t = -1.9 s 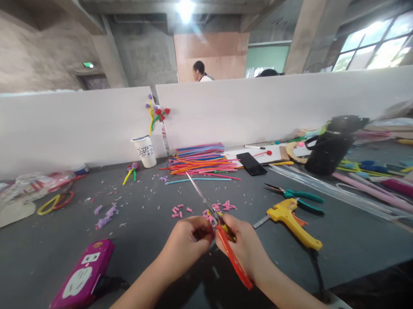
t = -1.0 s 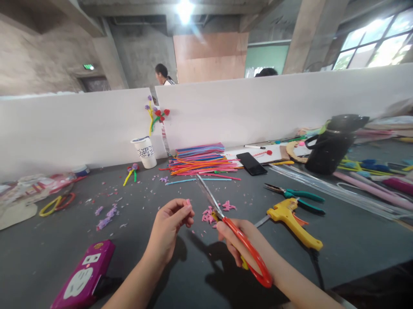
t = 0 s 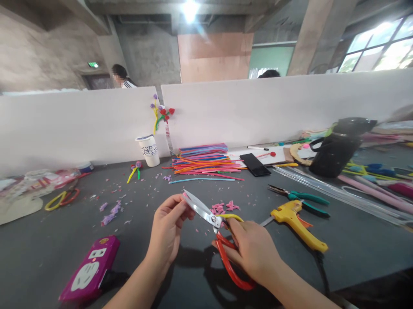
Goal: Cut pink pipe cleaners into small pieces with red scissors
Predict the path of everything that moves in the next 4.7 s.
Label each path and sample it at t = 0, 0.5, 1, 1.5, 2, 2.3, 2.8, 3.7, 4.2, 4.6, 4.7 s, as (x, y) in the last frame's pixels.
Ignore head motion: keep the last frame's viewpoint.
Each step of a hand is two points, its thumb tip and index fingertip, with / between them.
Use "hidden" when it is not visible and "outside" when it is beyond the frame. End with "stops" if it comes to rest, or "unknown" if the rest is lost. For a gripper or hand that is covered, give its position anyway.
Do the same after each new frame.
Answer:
red-handled scissors: (219, 229) (218, 229) (218, 229) (218, 230) (230, 225) (234, 214) (230, 218) (221, 230) stops
short pink pipe cleaner piece: (185, 197) (183, 197) (183, 196) (183, 196) (191, 200) (218, 228) (220, 231) (187, 198) stops
left hand: (187, 201)/(188, 204) (186, 200)/(188, 205) (187, 200)/(188, 204) (186, 200)/(188, 202) (195, 203)/(196, 207) (219, 230)/(218, 234) (222, 237)/(221, 236) (190, 203)/(190, 205) stops
right hand: (217, 241)/(226, 231) (217, 239)/(226, 232) (217, 241)/(227, 235) (217, 241)/(228, 236) (220, 234)/(232, 239) (222, 224)/(225, 229) (222, 229)/(228, 233) (217, 240)/(227, 233) stops

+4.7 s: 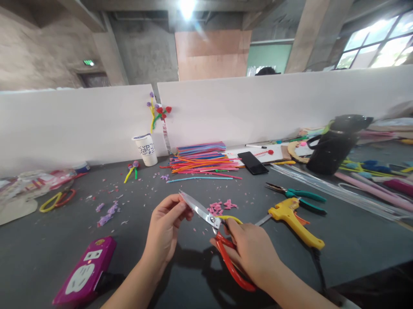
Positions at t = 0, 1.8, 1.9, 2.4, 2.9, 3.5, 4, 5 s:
short pink pipe cleaner piece: (181, 197) (198, 206) (191, 200) (183, 197) (180, 197) stops
left hand: (186, 202)/(187, 203) (199, 210)/(199, 214) (192, 205)/(191, 209) (185, 201)/(186, 204) stops

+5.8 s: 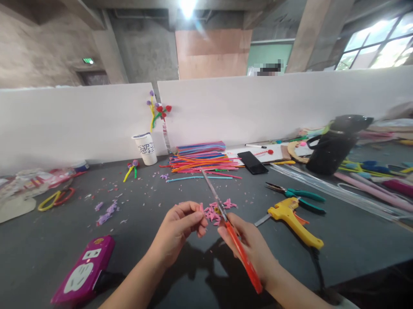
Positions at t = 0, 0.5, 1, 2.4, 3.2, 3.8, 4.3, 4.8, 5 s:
red-handled scissors: (226, 222) (230, 219) (224, 219) (216, 229) stops
short pink pipe cleaner piece: (201, 208) (219, 233) (205, 215) (182, 197) (182, 198) (179, 198) (182, 201) stops
left hand: (203, 214)/(203, 217) (219, 238)/(219, 237) (207, 217)/(206, 219) (184, 199)/(186, 205) stops
right hand: (217, 229)/(226, 237) (218, 228)/(223, 233) (214, 233)/(224, 233) (214, 241)/(222, 232) stops

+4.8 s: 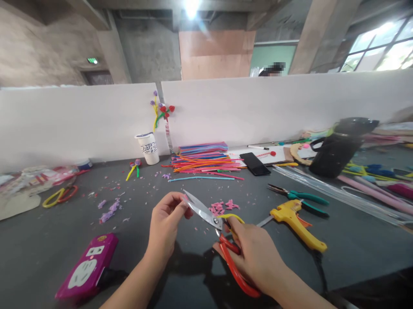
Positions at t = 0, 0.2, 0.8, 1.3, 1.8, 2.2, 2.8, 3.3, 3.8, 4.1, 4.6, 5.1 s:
red-handled scissors: (221, 231) (221, 231) (220, 231) (232, 218) (232, 214) (233, 213) (235, 208) (224, 235) (223, 236) (223, 235) (226, 234) (221, 233)
short pink pipe cleaner piece: (185, 199) (187, 199) (187, 201) (207, 215) (220, 234) (220, 233) (210, 222) (188, 197) stops
left hand: (187, 201)/(187, 202) (187, 200)/(187, 203) (188, 204)/(189, 203) (208, 215)/(207, 218) (223, 233)/(226, 245) (220, 236)/(222, 240) (216, 226)/(213, 230) (190, 199)/(191, 201) (190, 201)/(190, 204) (190, 200)/(191, 203) (190, 200)/(190, 202) (189, 203)/(189, 205)
right hand: (217, 243)/(228, 234) (217, 240)/(228, 236) (217, 242)/(227, 235) (222, 229)/(230, 234) (219, 225)/(222, 231) (219, 222)/(221, 225) (224, 215)/(227, 220) (217, 243)/(230, 243) (216, 242)/(228, 243) (219, 242)/(229, 244) (218, 239)/(231, 244) (216, 241)/(227, 237)

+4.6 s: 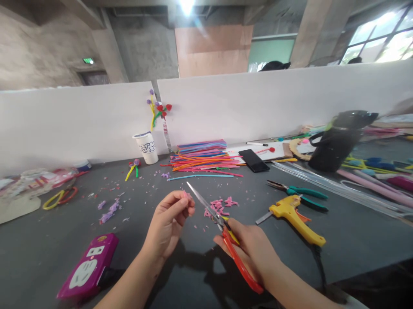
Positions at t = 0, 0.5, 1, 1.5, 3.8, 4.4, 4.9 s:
red-handled scissors: (225, 231) (220, 230) (221, 226) (220, 224) (261, 191) (291, 195) hidden
left hand: (188, 199)/(188, 200) (187, 201)/(186, 203) (184, 204)/(184, 205) (184, 204)/(184, 205) (197, 218)/(199, 210) (288, 278)/(246, 227) outside/(323, 282)
right hand: (217, 236)/(230, 241) (215, 238)/(226, 233) (218, 232)/(230, 222) (220, 231)/(231, 223) (258, 189)/(254, 198) (284, 191)/(275, 200) unknown

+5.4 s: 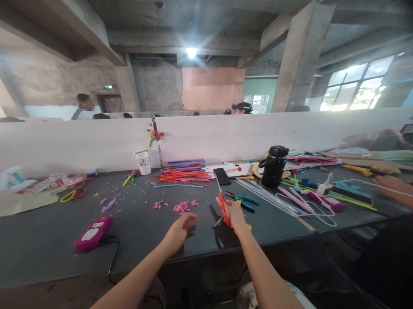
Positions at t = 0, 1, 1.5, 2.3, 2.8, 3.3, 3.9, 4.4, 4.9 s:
red-handled scissors: hidden (211, 197) (180, 212) (169, 205) (162, 214) (173, 220) (168, 223) (164, 214) (179, 232)
short pink pipe cleaner piece: hidden hidden (170, 215) (167, 214) (145, 234) (160, 239) (156, 241) (143, 219) (135, 213)
left hand: (191, 228)/(197, 219) (171, 203)/(171, 203) (169, 215)/(169, 215) (167, 216)/(167, 215) (143, 239)/(138, 231) (163, 244)/(157, 235) (161, 242)/(160, 246) (146, 224)/(149, 224) (135, 216)/(138, 215)

